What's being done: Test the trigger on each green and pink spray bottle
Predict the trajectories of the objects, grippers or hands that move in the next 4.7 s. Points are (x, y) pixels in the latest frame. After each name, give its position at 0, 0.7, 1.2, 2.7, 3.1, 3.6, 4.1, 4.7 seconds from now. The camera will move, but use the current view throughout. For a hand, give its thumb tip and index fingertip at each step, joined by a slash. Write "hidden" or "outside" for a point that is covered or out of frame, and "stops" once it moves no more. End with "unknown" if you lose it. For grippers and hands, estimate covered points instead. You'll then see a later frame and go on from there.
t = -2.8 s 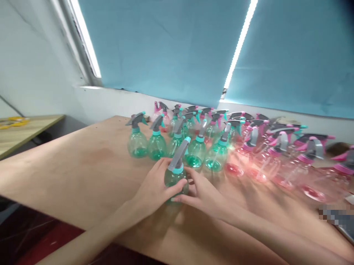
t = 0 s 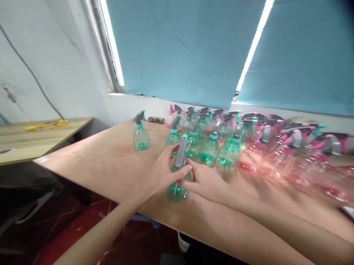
green spray bottle with grey head: (178, 179) (245, 176) (263, 165) (268, 164) stops
left hand: (188, 166)/(183, 147) (241, 162)/(246, 151) (251, 160)/(254, 158) (257, 160)/(253, 157) (255, 161)/(253, 156) (257, 161)/(261, 154) (258, 160)/(257, 158) (258, 158)/(259, 158)
right hand: (178, 180)/(181, 173) (249, 202)/(241, 187) (251, 204)/(241, 178) (254, 197)/(242, 178) unknown

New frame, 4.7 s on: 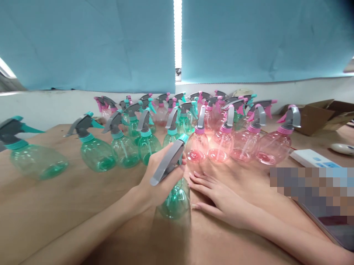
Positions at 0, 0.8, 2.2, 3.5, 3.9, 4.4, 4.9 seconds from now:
left hand: (183, 167)/(184, 166) (183, 166)/(187, 156) (183, 165)/(186, 157) (180, 164)/(182, 166) (181, 167)/(187, 153) (185, 167)/(191, 147) (184, 168)/(191, 149)

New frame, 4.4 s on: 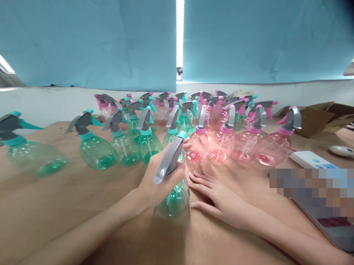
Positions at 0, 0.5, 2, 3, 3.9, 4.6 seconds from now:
left hand: (185, 166)/(192, 146) (184, 168)/(192, 148) (184, 170)/(193, 153) (186, 169)/(193, 152) (183, 167)/(188, 154) (183, 168)/(190, 154)

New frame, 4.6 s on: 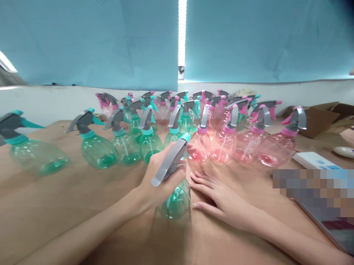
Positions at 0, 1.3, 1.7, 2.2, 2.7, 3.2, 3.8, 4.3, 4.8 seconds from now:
green spray bottle with grey head: (173, 188) (173, 190) (141, 196) (52, 190) (60, 165) (66, 160) (67, 157) (67, 149) (67, 149)
green spray bottle with grey head: (97, 146) (97, 146) (97, 146) (97, 146) (97, 146) (97, 153) (95, 159) (92, 203) (152, 219)
left hand: (185, 168)/(192, 154) (186, 175)/(184, 149) (142, 204)/(140, 178) (54, 187)/(51, 178) (60, 162)/(56, 158) (64, 157)/(61, 152) (64, 157)/(56, 147) (83, 198)/(80, 162) (161, 194)/(152, 167)
right hand: (195, 209)/(187, 181) (177, 222)/(172, 182) (143, 231)/(143, 190) (87, 179)/(94, 155) (76, 162)/(92, 135) (75, 155)/(99, 132) (76, 160)/(89, 141) (78, 211)/(84, 184) (144, 240)/(154, 217)

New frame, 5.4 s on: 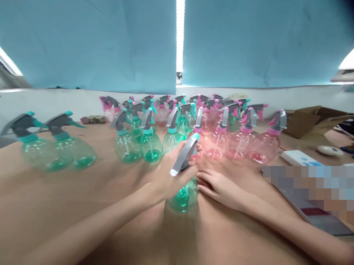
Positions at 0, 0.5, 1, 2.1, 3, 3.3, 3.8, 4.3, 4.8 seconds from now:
left hand: (191, 167)/(199, 152) (192, 162)/(195, 161) (193, 164)/(195, 161) (195, 165)/(197, 159) (193, 164)/(197, 160) (191, 163)/(192, 162) (193, 162)/(198, 154) (192, 163)/(198, 147) (192, 163)/(200, 149)
right hand: (196, 186)/(191, 181) (196, 187)/(187, 178) stops

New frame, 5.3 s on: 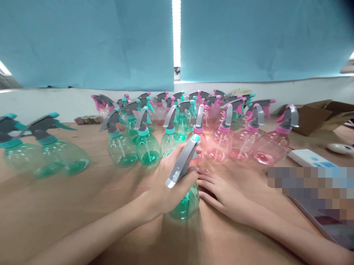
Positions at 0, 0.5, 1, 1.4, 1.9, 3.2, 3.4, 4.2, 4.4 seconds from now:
left hand: (193, 171)/(200, 154) (192, 168)/(195, 163) (192, 168)/(197, 156) (191, 169)/(198, 154) (192, 168)/(199, 154) (189, 168)/(192, 165) (192, 167)/(195, 160) (191, 168)/(196, 154) (191, 168)/(195, 154)

